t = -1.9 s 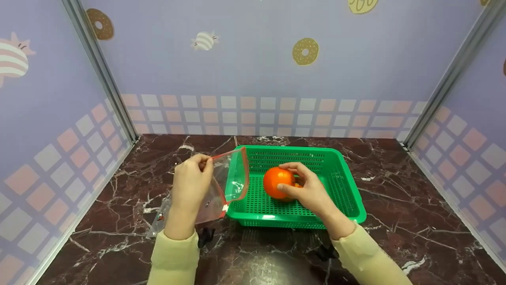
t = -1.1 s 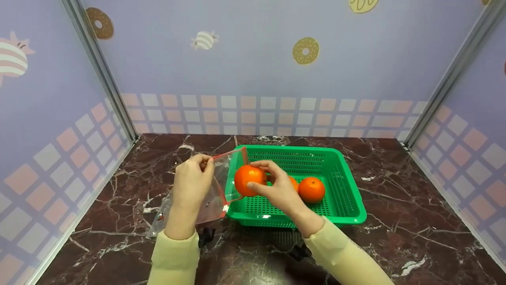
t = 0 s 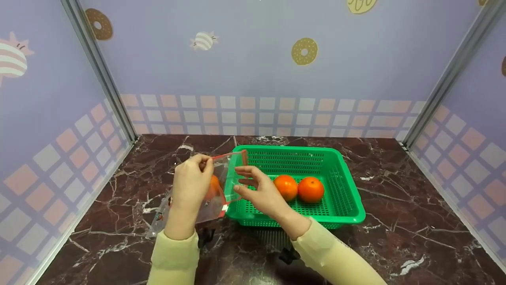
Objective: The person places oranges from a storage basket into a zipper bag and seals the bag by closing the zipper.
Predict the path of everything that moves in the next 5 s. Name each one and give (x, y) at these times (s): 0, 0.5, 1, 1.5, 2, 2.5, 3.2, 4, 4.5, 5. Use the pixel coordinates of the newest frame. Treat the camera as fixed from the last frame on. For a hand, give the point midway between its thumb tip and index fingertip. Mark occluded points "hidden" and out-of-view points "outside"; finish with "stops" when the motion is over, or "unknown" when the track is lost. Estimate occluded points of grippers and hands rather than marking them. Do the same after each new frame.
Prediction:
orange: (285, 188) (285, 188) (285, 188) (285, 188) (285, 188) (285, 188) (285, 188) (274, 176) (270, 166) (260, 169)
right hand: (233, 174) (237, 176) (248, 169) (255, 170) (264, 172) (270, 179) (273, 186) (265, 169) (265, 156) (257, 157)

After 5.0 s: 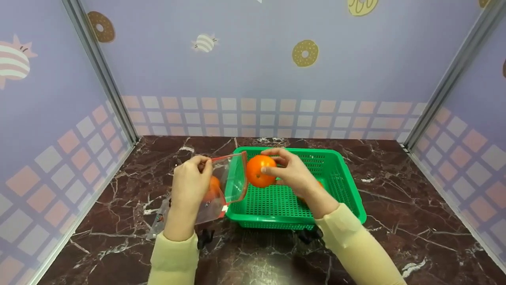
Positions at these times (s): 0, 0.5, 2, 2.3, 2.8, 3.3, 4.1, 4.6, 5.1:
orange: (261, 171) (241, 182) (211, 190) (207, 194) (173, 207) stops
right hand: (258, 158) (239, 169) (223, 181) (226, 180) (236, 177) (251, 169) (270, 162) (282, 167) (290, 177)

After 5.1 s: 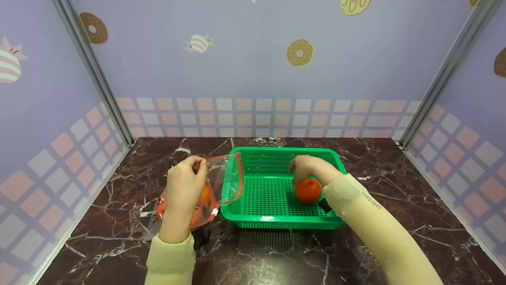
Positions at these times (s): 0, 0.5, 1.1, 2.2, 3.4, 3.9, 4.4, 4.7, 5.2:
orange: (308, 191) (309, 191) (308, 191) (292, 170) (244, 175) (229, 180) (206, 193) stops
right hand: (287, 176) (294, 185) (295, 190) (281, 162) (236, 165) (220, 170) (226, 171) (237, 175) (233, 179)

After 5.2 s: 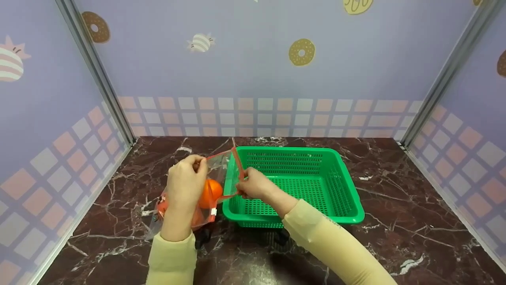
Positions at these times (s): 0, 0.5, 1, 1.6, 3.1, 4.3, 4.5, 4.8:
clear zipper bag with red seal: (203, 193) (198, 182) (198, 179) (192, 177) (177, 176) (182, 180) stops
orange: hidden hidden (212, 185) (209, 185) (189, 196) (195, 197) stops
orange: (172, 209) (193, 212) (201, 210) (193, 206) (158, 202) (166, 200) stops
orange: (208, 193) (198, 182) (196, 180) (185, 176) (205, 169) (206, 180) (206, 180) (208, 176)
left hand: (201, 158) (179, 147) (174, 152) (165, 166) (117, 143) (142, 141) (142, 141) (133, 142)
right hand: (235, 178) (213, 152) (206, 138) (212, 129) (226, 126) (151, 143) (153, 143) (162, 143)

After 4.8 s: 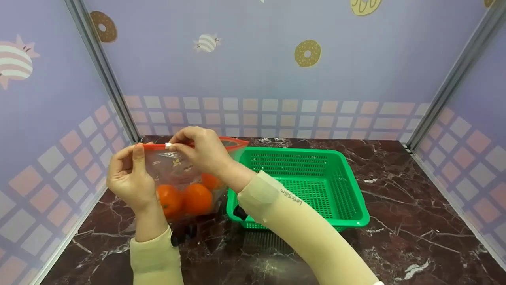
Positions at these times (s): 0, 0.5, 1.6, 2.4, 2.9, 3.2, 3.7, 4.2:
clear zipper bag with red seal: (186, 179) (183, 178) (180, 178) (178, 179) (183, 180) (192, 185) (174, 182) hidden
orange: (198, 199) (195, 200) (192, 199) (190, 199) (195, 201) (180, 201) (159, 202) hidden
orange: (167, 201) (164, 202) (161, 203) (159, 203) (165, 204) (189, 208) (199, 203) hidden
orange: (213, 177) (212, 174) (209, 173) (207, 172) (209, 169) (197, 167) (168, 164) hidden
left hand: (139, 141) (133, 142) (123, 145) (120, 145) (143, 144) (182, 150) (211, 149) unknown
right hand: (168, 143) (186, 142) (220, 138) (227, 137) (192, 175) (194, 173) (197, 171) unknown

